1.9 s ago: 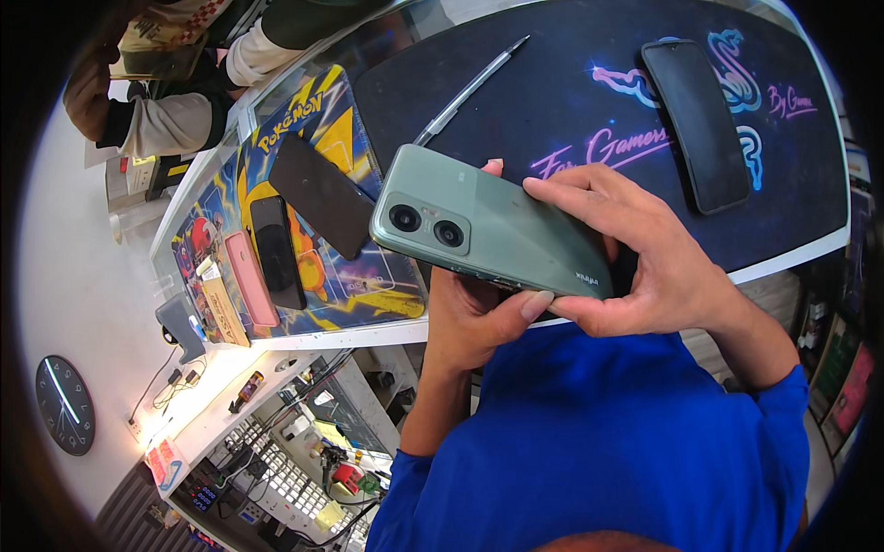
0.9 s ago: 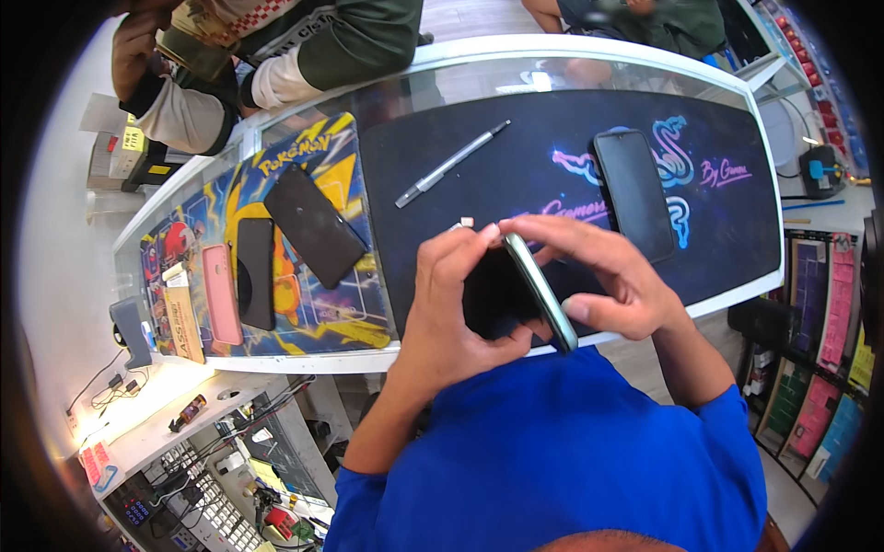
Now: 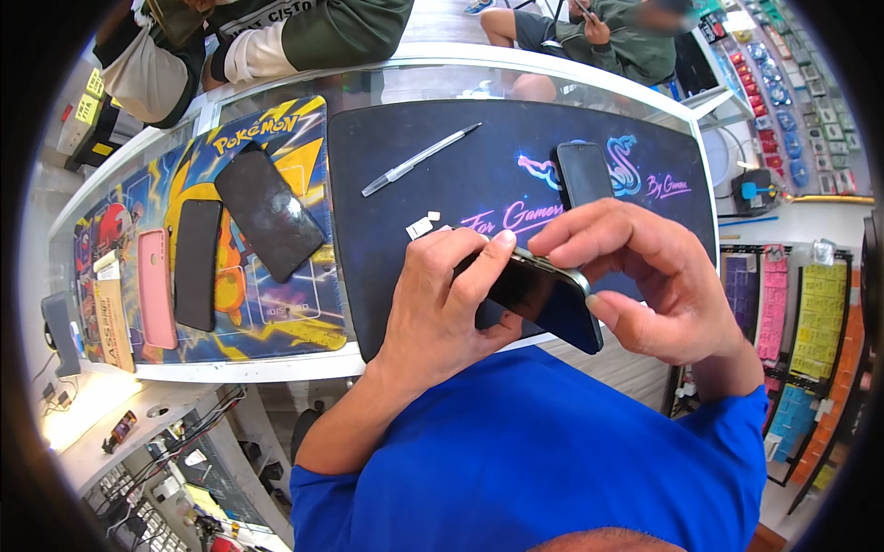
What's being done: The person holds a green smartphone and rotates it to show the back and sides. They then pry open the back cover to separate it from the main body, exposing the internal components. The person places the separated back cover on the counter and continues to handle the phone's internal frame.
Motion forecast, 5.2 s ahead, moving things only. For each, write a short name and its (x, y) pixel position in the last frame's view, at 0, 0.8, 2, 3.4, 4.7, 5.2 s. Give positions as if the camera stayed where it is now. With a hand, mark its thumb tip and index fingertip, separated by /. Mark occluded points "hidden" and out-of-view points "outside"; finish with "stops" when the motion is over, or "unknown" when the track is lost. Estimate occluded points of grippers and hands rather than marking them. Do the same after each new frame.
green smartphone: (541, 294) (527, 275) (509, 257) (431, 250) stops
left hand: (503, 304)/(518, 236) (495, 294)/(489, 214) (497, 289)/(481, 208) (455, 321)/(453, 238) (450, 320)/(434, 234) (451, 326)/(441, 251)
right hand: (596, 304)/(559, 262) (570, 271)/(529, 227) (570, 250)/(511, 208) (485, 338)/(467, 205) (482, 338)/(474, 208) (485, 343)/(475, 210)

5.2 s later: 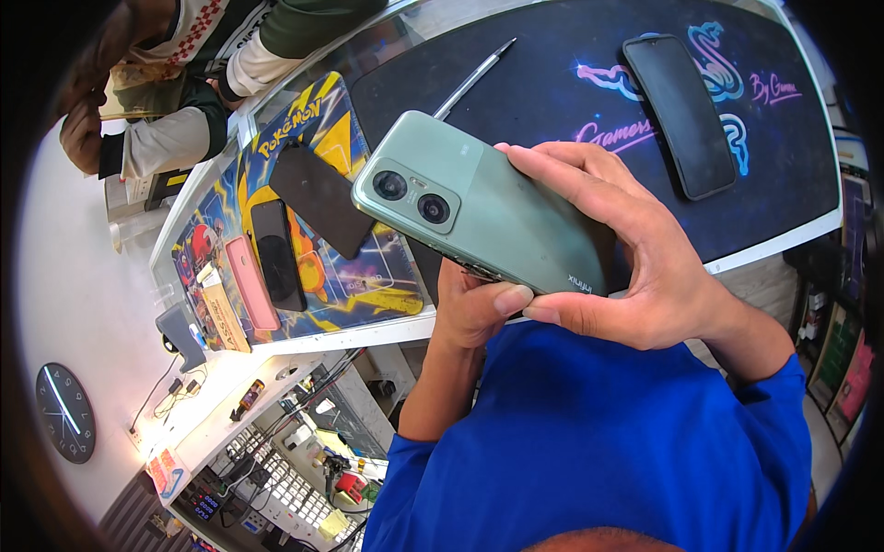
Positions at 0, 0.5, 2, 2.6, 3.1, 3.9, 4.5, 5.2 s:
green smartphone: (481, 207) (481, 209) (470, 267) (502, 283) (549, 181) (527, 197) (528, 202) (563, 180)
left hand: (512, 295)/(507, 198) (502, 300)/(515, 205) (373, 343)/(565, 201) (395, 249)/(608, 257) (570, 304)/(472, 137) (514, 278)/(490, 183) (513, 275)/(490, 192) (574, 279)/(500, 118)
right hand: (549, 316)/(516, 155) (567, 310)/(515, 153) (584, 206)/(475, 210) (576, 252)/(470, 217) (580, 283)/(554, 128) (545, 263)/(554, 135) (546, 265)/(557, 138) (568, 264)/(557, 114)

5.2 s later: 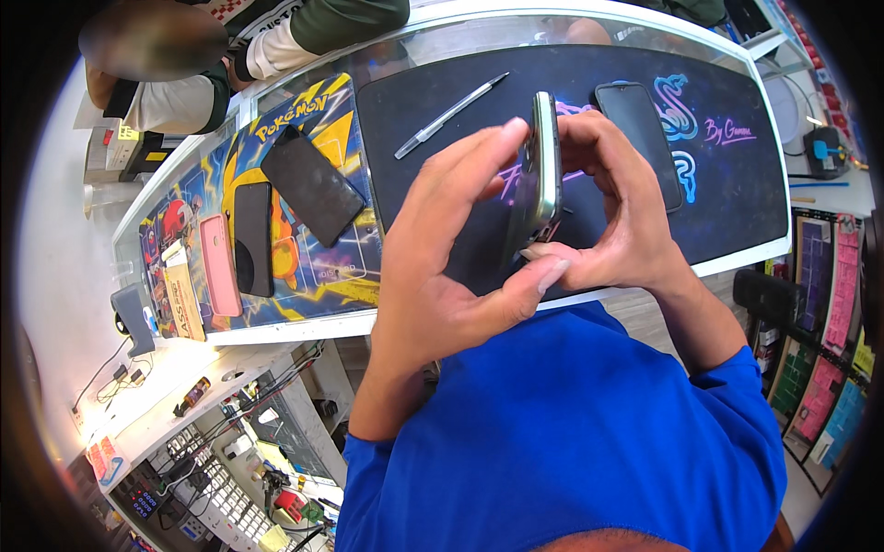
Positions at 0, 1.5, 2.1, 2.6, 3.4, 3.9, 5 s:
green smartphone: (539, 179) (527, 199) (582, 190) (583, 180) (587, 162) (600, 255) (477, 229)
left hand: (542, 262)/(500, 123) (550, 289)/(523, 114) (589, 252)/(560, 118) (594, 244)/(547, 105) (606, 237)/(545, 88) (483, 261)/(562, 210) (440, 228)/(437, 161)
right hand: (536, 254)/(538, 131) (544, 275)/(519, 147) (577, 274)/(565, 125) (586, 284)/(563, 112) (583, 260)/(557, 113) (642, 164)/(503, 207) (507, 305)/(491, 184)

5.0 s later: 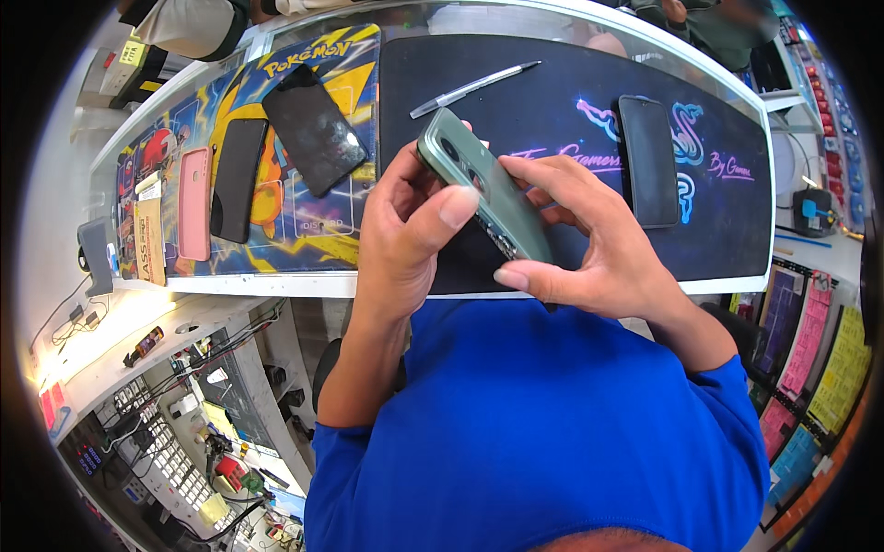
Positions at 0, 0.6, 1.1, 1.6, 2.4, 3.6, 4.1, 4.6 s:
green smartphone: (490, 200) (496, 152) (489, 161) (492, 156) (481, 157) (487, 171) (476, 211) (503, 222)
left hand: (461, 188)/(458, 126) (505, 166)/(462, 83) (509, 208)/(461, 87) (514, 202)/(461, 85) (505, 209)/(445, 77) (494, 249)/(429, 81) (458, 266)/(428, 104) (446, 306)/(461, 99)
right hand: (508, 283)/(508, 160) (510, 213)/(504, 126) (512, 239)/(503, 137) (516, 230)/(501, 134) (514, 237)/(507, 133) (498, 259)/(504, 122) (496, 169)/(480, 120) (514, 194)/(497, 124)

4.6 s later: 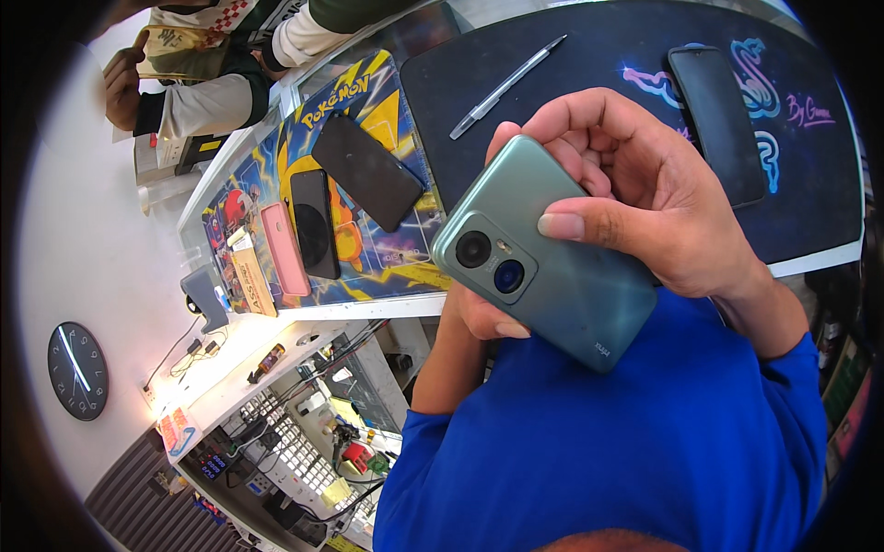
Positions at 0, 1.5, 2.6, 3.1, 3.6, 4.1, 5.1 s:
green smartphone: (548, 255) (613, 205) (635, 188) (628, 176) (633, 180) (633, 185) (641, 194)
left hand: (499, 346)/(484, 117) (594, 290)/(585, 116) (639, 243)/(600, 89) (647, 230)/(575, 79) (647, 231)/(579, 84) (647, 232)/(579, 88) (649, 238)/(605, 95)
right hand: (551, 229)/(524, 143) (607, 305)/(602, 111) (709, 270)/(680, 126) (681, 229)/(659, 143) (695, 232)/(669, 140) (685, 232)/(661, 154) (721, 262)/(664, 137)

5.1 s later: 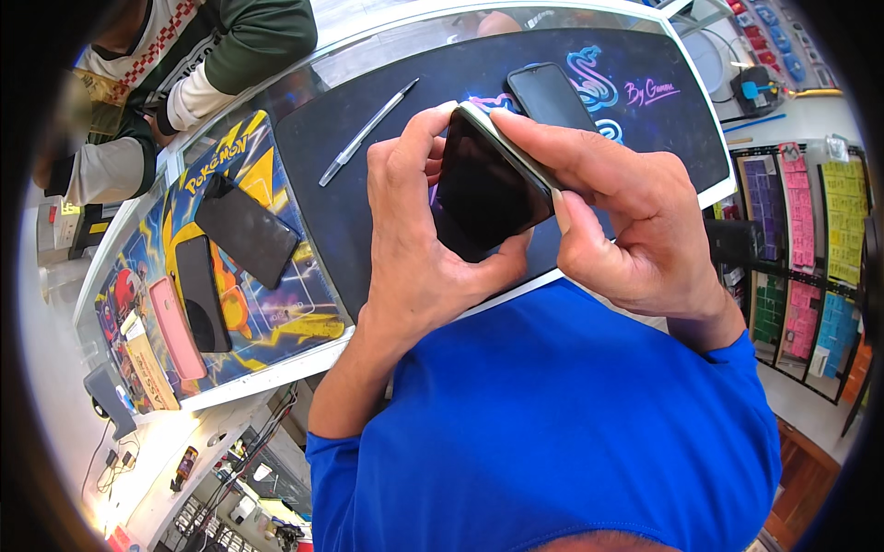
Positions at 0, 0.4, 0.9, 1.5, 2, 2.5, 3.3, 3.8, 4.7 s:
green smartphone: (493, 182) (490, 183) (481, 168) (468, 170) (469, 171) (485, 177) (489, 178) (475, 177) (405, 195)
left hand: (514, 229)/(449, 108) (513, 229)/(449, 109) (509, 228)/(421, 102) (520, 223)/(410, 106) (517, 228)/(415, 106) (505, 224)/(433, 106) (509, 225)/(458, 109) (505, 224)/(428, 100) (419, 262)/(357, 124)
right hand: (580, 211)/(501, 125) (577, 209)/(500, 126) (555, 202)/(490, 112) (525, 194)/(465, 107) (531, 193)/(470, 108) (574, 199)/(491, 114) (564, 188)/(505, 134) (527, 171)/(488, 126) (470, 275)/(431, 139)

